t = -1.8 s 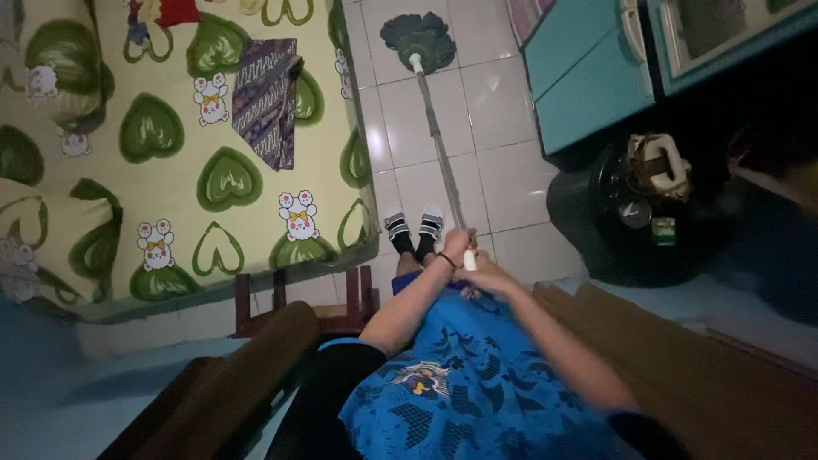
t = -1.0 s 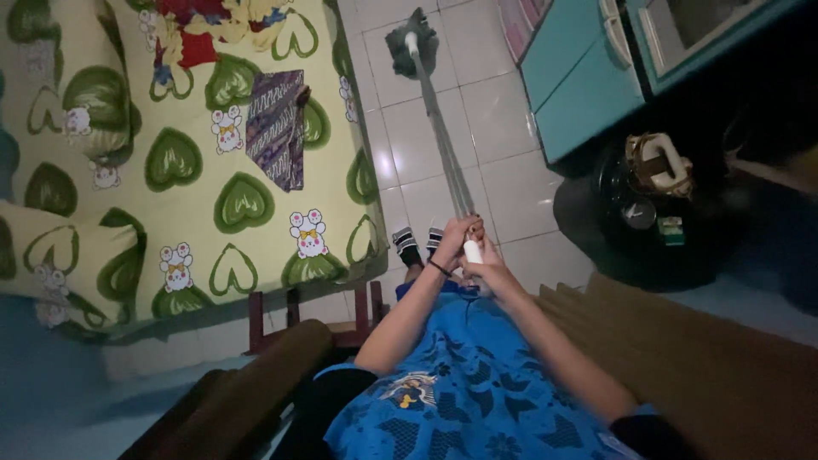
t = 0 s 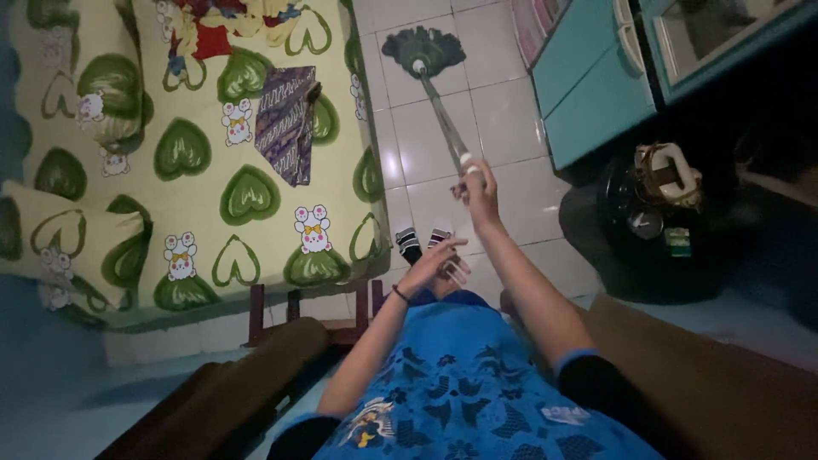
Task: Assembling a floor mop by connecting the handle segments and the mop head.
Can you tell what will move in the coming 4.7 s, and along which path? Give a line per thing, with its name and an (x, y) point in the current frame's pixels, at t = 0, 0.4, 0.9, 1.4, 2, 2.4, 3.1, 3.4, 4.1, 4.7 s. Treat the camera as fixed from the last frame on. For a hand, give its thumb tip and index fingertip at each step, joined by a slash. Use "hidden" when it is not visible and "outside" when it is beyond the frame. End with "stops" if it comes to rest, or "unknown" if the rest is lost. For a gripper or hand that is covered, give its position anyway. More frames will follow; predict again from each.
floor mop with dark green head and grey handle: (435, 100) (440, 104) (422, 193) (425, 162) (434, 106) (429, 126) (438, 149) (440, 108) (428, 132) (434, 163)
left hand: (451, 251)/(466, 244) (432, 265)/(444, 254) (443, 328)/(451, 310) (473, 301)/(480, 294) (432, 268)/(441, 254) (454, 252)/(469, 236) (487, 285)/(504, 276) (462, 284)/(480, 263) (439, 283)/(444, 242) (460, 297)/(470, 257)
right hand: (465, 175)/(462, 167) (480, 205)/(478, 198) (460, 278)/(459, 274) (468, 283)/(472, 256) (449, 240)/(451, 233) (466, 245)/(457, 230) (489, 234)/(498, 227) (470, 172)/(478, 170) (451, 258)/(451, 246) (465, 256)/(470, 247)

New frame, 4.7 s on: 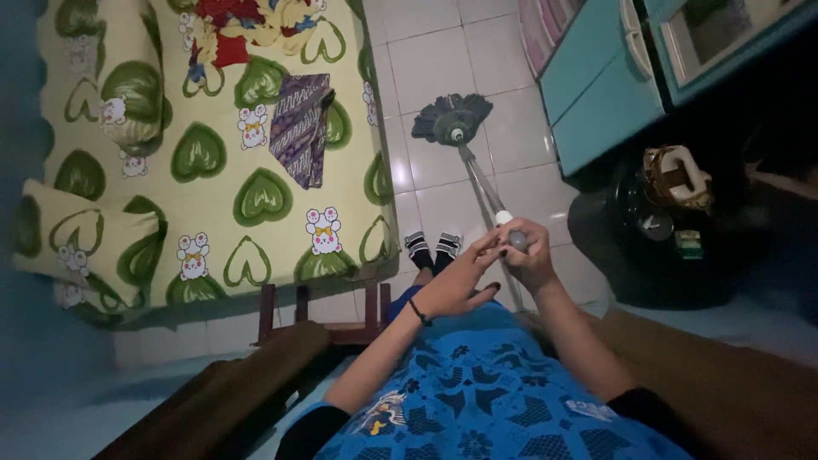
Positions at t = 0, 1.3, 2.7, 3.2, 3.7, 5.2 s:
floor mop with dark green head and grey handle: (470, 161) (465, 175) (458, 162) (453, 106) (461, 131) (459, 122)
left hand: (497, 289)/(507, 247) (485, 244)/(496, 259) (473, 247)/(484, 255) (473, 256)/(486, 254) (493, 256)/(508, 238) (468, 248)/(481, 236)
right hand: (502, 248)/(504, 242) (481, 305)/(480, 315) (493, 281)/(481, 288) (490, 191)/(481, 201) (511, 224)/(503, 227) (497, 263)/(503, 274)

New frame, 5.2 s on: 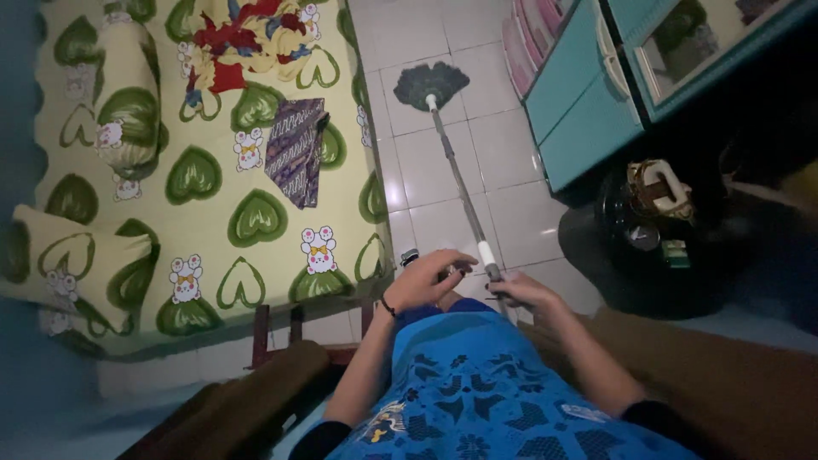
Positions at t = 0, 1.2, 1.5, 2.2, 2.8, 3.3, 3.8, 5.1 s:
floor mop with dark green head and grey handle: (449, 149) (455, 139) (469, 128) (449, 208) (503, 207) (494, 188) (405, 145) (429, 170)
left hand: (460, 276)/(473, 263) (455, 277)/(453, 275) (443, 298)/(442, 287) (495, 271)/(503, 254) (518, 248)/(521, 247) (560, 210)/(555, 209) (434, 165)/(443, 173) (511, 217)/(503, 213)
right hand: (492, 286)/(498, 295) (488, 274)/(495, 279) (526, 256)/(526, 266) (507, 325)/(503, 324) (588, 320)/(566, 314) (565, 250)/(534, 230) (440, 205)/(427, 198) (546, 220)/(560, 221)

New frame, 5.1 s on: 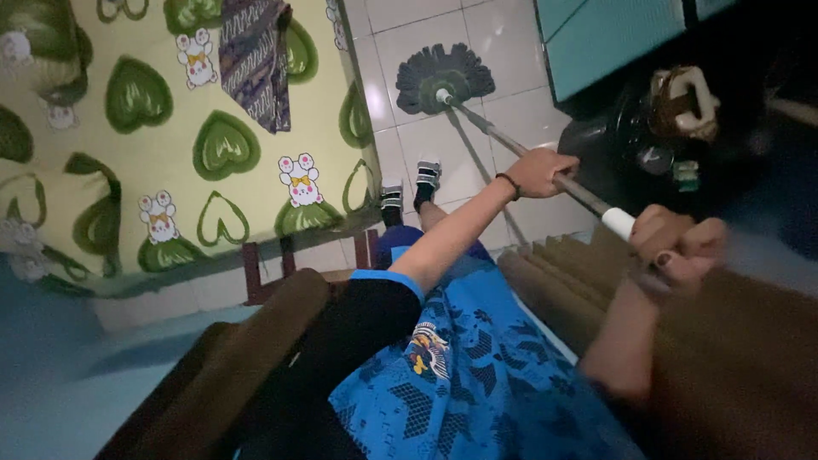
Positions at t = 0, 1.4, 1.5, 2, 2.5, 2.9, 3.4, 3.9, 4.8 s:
floor mop with dark green head and grey handle: (492, 130) outside outside (490, 125) (418, 167) (434, 81) (438, 12) (425, 98) (425, 29)
left hand: (572, 184)/(563, 178) (455, 251)/(454, 241) (445, 244)/(448, 233) (434, 261)/(447, 243) (451, 275)/(461, 267) (451, 216)/(452, 212) (449, 177)/(464, 160) (479, 234)/(498, 229) (437, 144)/(426, 115)
right hand: (665, 248)/(679, 248) (640, 55)/(619, 59) (668, 62)/(649, 63) (548, 183)/(541, 190) (426, 170)/(410, 169) (444, 143)/(432, 147) (463, 125)/(455, 135) (456, 173)/(479, 162) (444, 131)/(441, 130)

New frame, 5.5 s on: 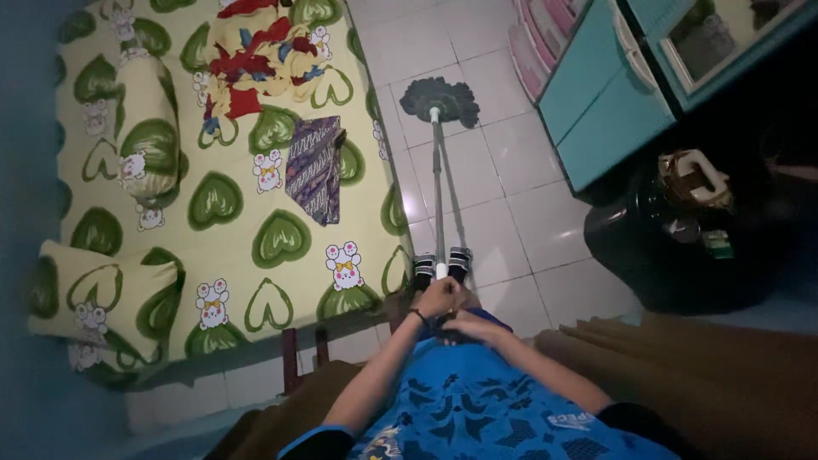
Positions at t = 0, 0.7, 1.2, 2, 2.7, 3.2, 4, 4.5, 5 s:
floor mop with dark green head and grey handle: (437, 164) (452, 202) (443, 151) (455, 191) (447, 151) (474, 142) (460, 180) (457, 131) (474, 123)
left hand: (460, 294)/(458, 289) (480, 326)/(478, 319) (448, 263)/(445, 249) (470, 318)/(468, 310) (450, 274)/(443, 250) (448, 307)/(452, 290) (484, 271)/(493, 258) (442, 265)/(444, 255) (452, 258)/(457, 239)
right hand: (441, 326)/(439, 332) (459, 335)/(452, 321) (436, 263)/(429, 263) (469, 349)/(459, 363) (451, 282)/(441, 284) (488, 296)/(486, 305) (473, 256)/(473, 262) (460, 251)/(458, 259) (523, 220)/(515, 231)

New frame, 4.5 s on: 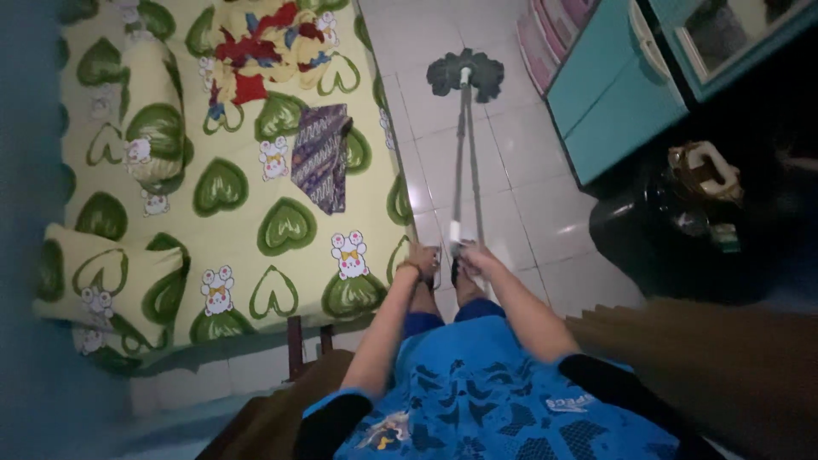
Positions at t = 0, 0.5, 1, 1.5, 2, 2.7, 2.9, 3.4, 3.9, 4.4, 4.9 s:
floor mop with dark green head and grey handle: (461, 128) (477, 122) (497, 160) (497, 157) (470, 144) (471, 148) (473, 165) (464, 171) (461, 157) (445, 188) (440, 165)
left hand: (442, 263)/(444, 254) (451, 258)/(457, 240) (460, 274)/(476, 258) (448, 298)/(459, 288) (444, 299)/(450, 289) (457, 285)/(469, 273) (491, 292)/(510, 275) (517, 262)/(530, 265) (476, 289)/(482, 282) (509, 263)/(514, 256) (474, 267)/(477, 258)
right hand: (461, 249)/(459, 257) (525, 222)/(516, 233) (662, 196)/(665, 198) (570, 173)/(573, 171) (472, 157)/(475, 160) (496, 232)/(497, 235) (485, 246)/(490, 245) (501, 267)/(506, 262) (498, 276)/(500, 265) (512, 294)/(518, 287) (450, 252)/(455, 247)

